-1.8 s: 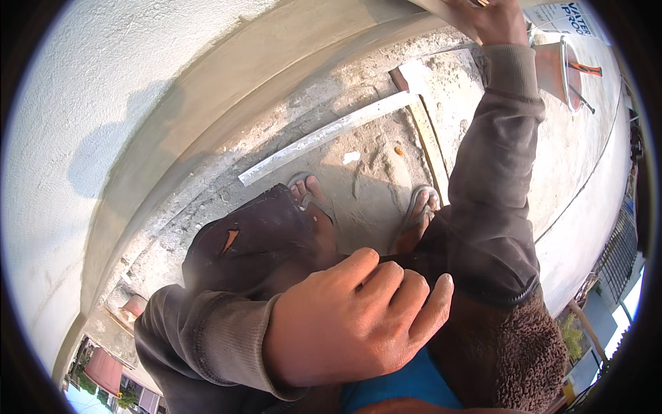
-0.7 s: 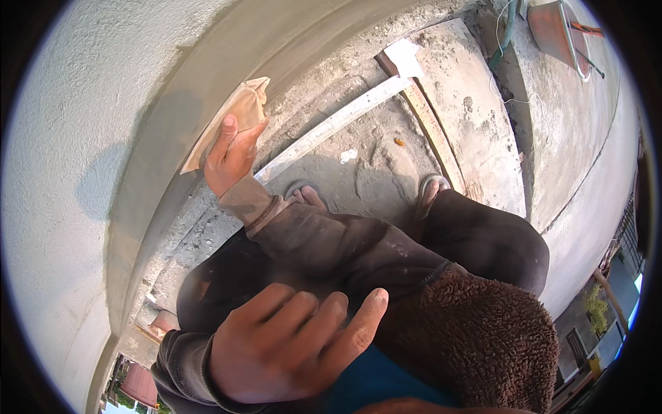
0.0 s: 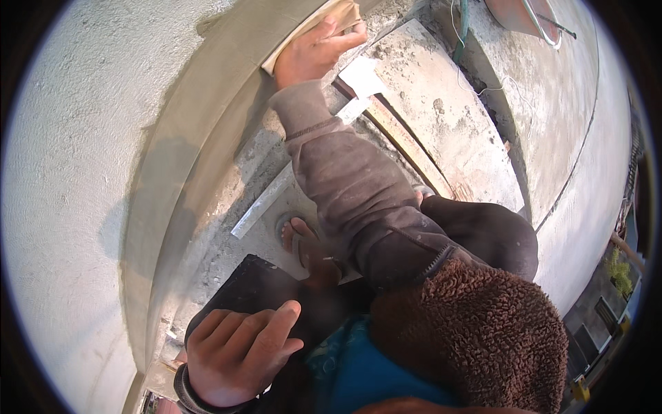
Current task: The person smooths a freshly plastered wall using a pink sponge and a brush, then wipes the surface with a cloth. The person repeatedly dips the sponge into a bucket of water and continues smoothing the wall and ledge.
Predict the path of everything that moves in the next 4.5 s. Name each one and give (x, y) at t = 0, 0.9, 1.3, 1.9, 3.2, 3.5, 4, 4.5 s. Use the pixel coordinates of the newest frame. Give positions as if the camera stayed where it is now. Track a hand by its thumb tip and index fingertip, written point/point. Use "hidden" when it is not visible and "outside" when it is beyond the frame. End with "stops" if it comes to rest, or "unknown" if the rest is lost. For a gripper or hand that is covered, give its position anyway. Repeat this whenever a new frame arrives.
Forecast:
tan paper-wrapped plastering float: (310, 29) (265, 98) (313, 40) outside outside outside outside outside
left hand: (309, 342)/(284, 307) (316, 301)/(299, 251) (319, 257)/(305, 206) (295, 219)/(287, 163) (293, 219)/(278, 160) (294, 218)/(274, 162) (290, 230)/(265, 176) (275, 221)/(259, 166)
right hand: (335, 17)/(350, 16) (290, 72)/(293, 74) (344, 10)/(343, 19) outside outside outside outside outside

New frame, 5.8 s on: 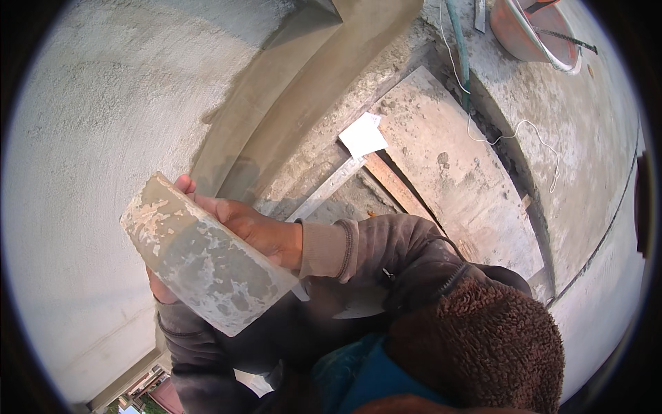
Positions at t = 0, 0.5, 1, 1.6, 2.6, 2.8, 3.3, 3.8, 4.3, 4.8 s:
tan paper-wrapped plastering float: (205, 256) (183, 190) (301, 78) (321, 58) (319, 63) (322, 67) (321, 63) (329, 75) (316, 78) (312, 74)
left hand: (156, 232)/(166, 186) (165, 168)/(156, 135) (275, 35)/(283, 36) (293, 14)/(298, 16) (296, 24)/(294, 17) (298, 25)/(299, 20) (296, 24)/(300, 19) (308, 30)/(319, 23) (301, 37)/(318, 27) (300, 33)/(316, 25)
right hand: (191, 214)/(163, 214) (373, 218)/(371, 210) (397, 262)/(397, 258) (391, 260)/(393, 256) (393, 260)/(394, 256) stops

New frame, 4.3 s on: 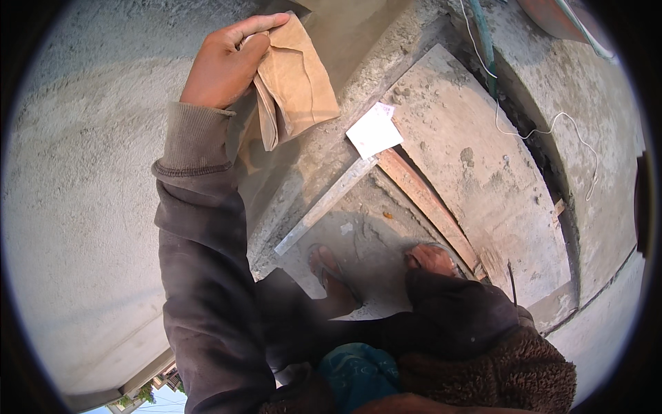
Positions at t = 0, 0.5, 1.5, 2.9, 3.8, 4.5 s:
tan paper-wrapped plastering float: (293, 83) (288, 79) (255, 65) (269, 58) (260, 70) (277, 49)
left hand: (263, 40)/(287, 21) (263, 36)/(283, 19) (230, 51)/(269, 25) (256, 57)/(283, 29) (251, 64)/(280, 35) (257, 47)/(295, 18)

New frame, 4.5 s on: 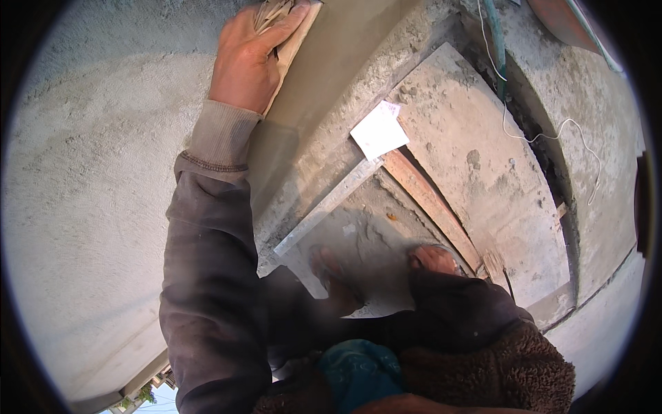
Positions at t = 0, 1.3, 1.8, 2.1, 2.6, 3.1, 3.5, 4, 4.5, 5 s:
tan paper-wrapped plastering float: (287, 41) (271, 73) (256, 100) (260, 261) (372, 102) (357, 17) (354, 16) (351, 37) (318, 84) (319, 63)
left hand: (264, 39)/(307, 9) (264, 72)/(289, 40) (239, 97)/(259, 65) (237, 239)/(260, 201) (281, 234)/(291, 238) (274, 241)/(281, 245) (276, 238)/(284, 241) (274, 239)/(282, 242) (277, 246)/(285, 249) (269, 253)/(279, 257)
right hand: (416, 259)/(417, 256) (417, 259)/(417, 253) (413, 252)/(411, 244) (335, 217)/(306, 164) (378, 73)/(409, 52) (364, 1)/outside (369, 16)/outside (371, 19)/(382, 2) (330, 79)/(337, 65) (313, 76)/(331, 54)

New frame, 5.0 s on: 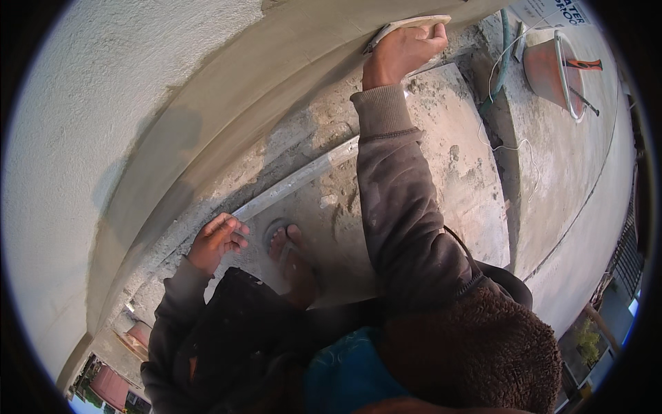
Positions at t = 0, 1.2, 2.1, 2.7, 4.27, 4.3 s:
tan paper-wrapped plastering float: (408, 28) (257, 48) (155, 158) (194, 118) (107, 261) (106, 261)
left hand: (233, 221)/(242, 228) (263, 327)/(264, 328) (241, 375)/(234, 366) (223, 377)/(220, 371) (226, 384)/(225, 379) (226, 383)/(225, 378)
right hand: (404, 34)/(414, 28) (265, 36)/(254, 26) (159, 151)/(144, 151) (195, 115)/(176, 110) (115, 246)/(108, 245) (110, 247)/(105, 245)

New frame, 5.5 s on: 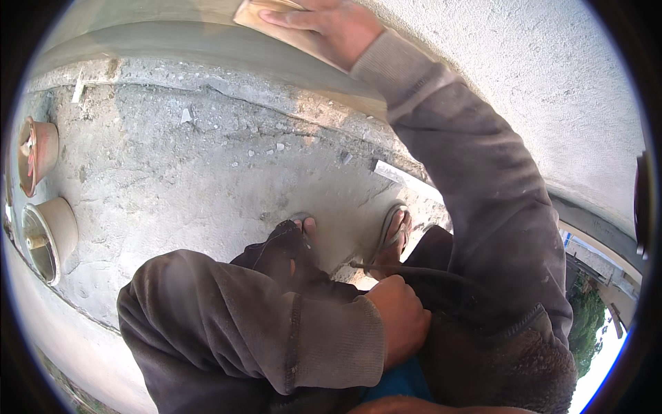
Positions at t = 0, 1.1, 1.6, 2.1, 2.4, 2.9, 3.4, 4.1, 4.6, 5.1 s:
tan paper-wrapped plastering float: (292, 27) (369, 42) (497, 222) (323, 151) (338, 66) (389, 93) (436, 123) (367, 77) (336, 74) (448, 138)
left hand: (402, 333)/(397, 326) (398, 336)/(383, 325) (474, 208)/(478, 184) (311, 142)/(297, 122) (315, 53)/(278, 46) (333, 56)/(298, 45) (421, 101)/(395, 83) (352, 71)/(318, 49) (398, 95)/(356, 73) (467, 152)/(441, 126)
right hand: (325, 27)/(298, 12) (378, 49)/(359, 32) (518, 244)/(501, 208) (465, 280)/(456, 274) (469, 261)/(454, 265) (483, 254)/(461, 254) (477, 249)/(447, 253) (476, 255)/(450, 254) (481, 275)/(466, 266) (468, 289)/(453, 282)

